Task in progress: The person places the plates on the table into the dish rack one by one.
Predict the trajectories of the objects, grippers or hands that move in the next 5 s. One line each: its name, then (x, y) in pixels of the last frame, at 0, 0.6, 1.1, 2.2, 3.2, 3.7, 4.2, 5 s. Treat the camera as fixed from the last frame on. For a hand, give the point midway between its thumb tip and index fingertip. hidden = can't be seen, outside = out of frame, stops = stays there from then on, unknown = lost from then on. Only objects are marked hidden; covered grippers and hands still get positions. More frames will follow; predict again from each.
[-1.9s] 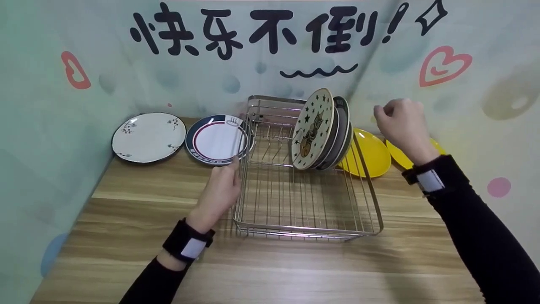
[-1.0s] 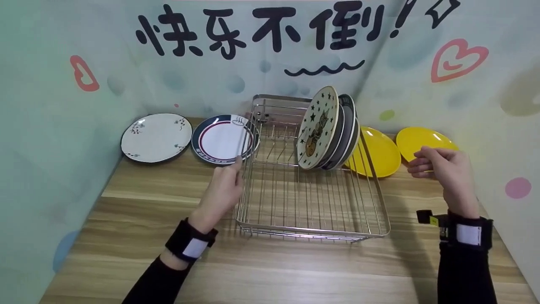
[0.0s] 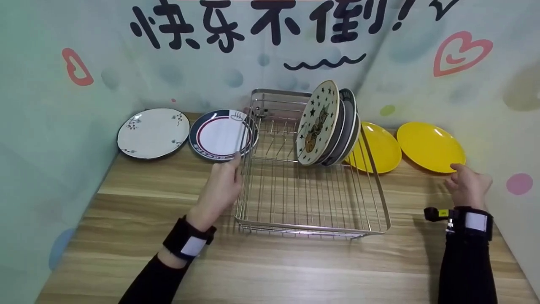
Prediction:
yellow plate: (431, 147) (431, 147) (431, 147) (431, 148) (431, 150) (437, 154) (440, 149) (441, 130)
right hand: (459, 162) (457, 163) (454, 164) (443, 161) (448, 166) (447, 164) (449, 162) (451, 148)

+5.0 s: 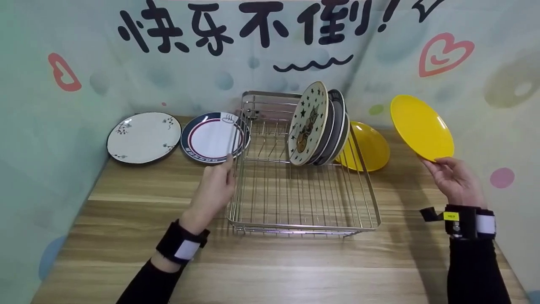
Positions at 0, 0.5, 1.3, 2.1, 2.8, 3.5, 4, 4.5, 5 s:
yellow plate: (422, 128) (423, 112) (371, 78) (326, 82) (315, 98) (304, 116) (298, 122) (301, 121) (295, 127)
right hand: (437, 145) (439, 129) (400, 93) (356, 76) (342, 79) (304, 77) (291, 73) (293, 72) (294, 86)

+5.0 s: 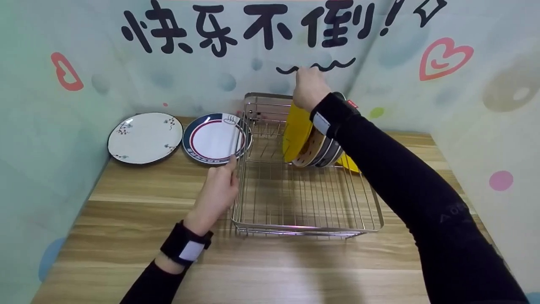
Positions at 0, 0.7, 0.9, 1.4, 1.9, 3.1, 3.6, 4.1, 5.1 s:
left hand: (233, 160) (233, 160) (233, 161) (232, 160) (233, 160) (233, 160) (233, 160) (234, 160) (221, 156)
right hand: (297, 88) (298, 96) (301, 96) (303, 89) (321, 79) (361, 167) (360, 171) stops

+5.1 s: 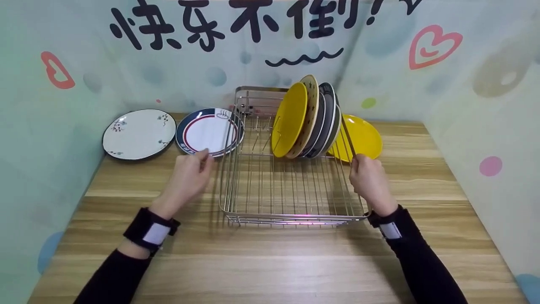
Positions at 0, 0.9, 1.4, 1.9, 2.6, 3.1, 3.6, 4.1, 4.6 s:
white floral plate with dark rim: (139, 134) (139, 134) (139, 134) (139, 134) (140, 134) (140, 134) (140, 135) (126, 125) (138, 118)

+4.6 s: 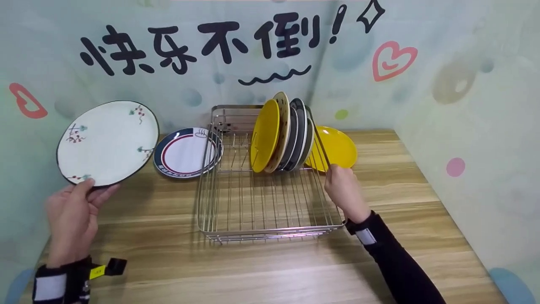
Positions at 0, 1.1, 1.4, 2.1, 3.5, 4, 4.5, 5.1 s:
white floral plate with dark rim: (108, 144) (225, 122) (236, 127) (244, 132) (274, 155) (278, 158) (284, 165) (286, 165)
left hand: (93, 168) (194, 142) (205, 145) (215, 149) (242, 164) (246, 166) (252, 171) (252, 171)
right hand: (329, 169) (329, 168) (329, 168) (330, 150) (317, 162) (320, 154) stops

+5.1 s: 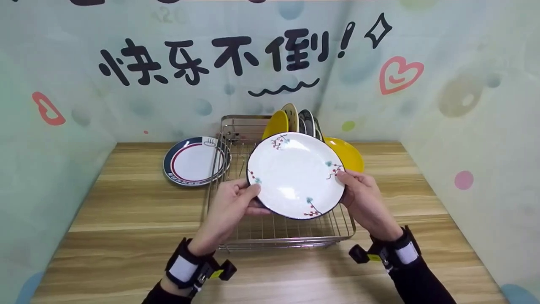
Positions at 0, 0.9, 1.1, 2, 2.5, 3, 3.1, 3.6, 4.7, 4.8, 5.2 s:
white floral plate with dark rim: (296, 176) (303, 178) (304, 178) (302, 145) (292, 131) (283, 127) (279, 126) (266, 132) (260, 149) stops
left hand: (262, 181) (210, 176) (209, 182) stops
right hand: (330, 165) (339, 166) (340, 166) (336, 127) (318, 104) (304, 90) (298, 89) (273, 93) (262, 113) stops

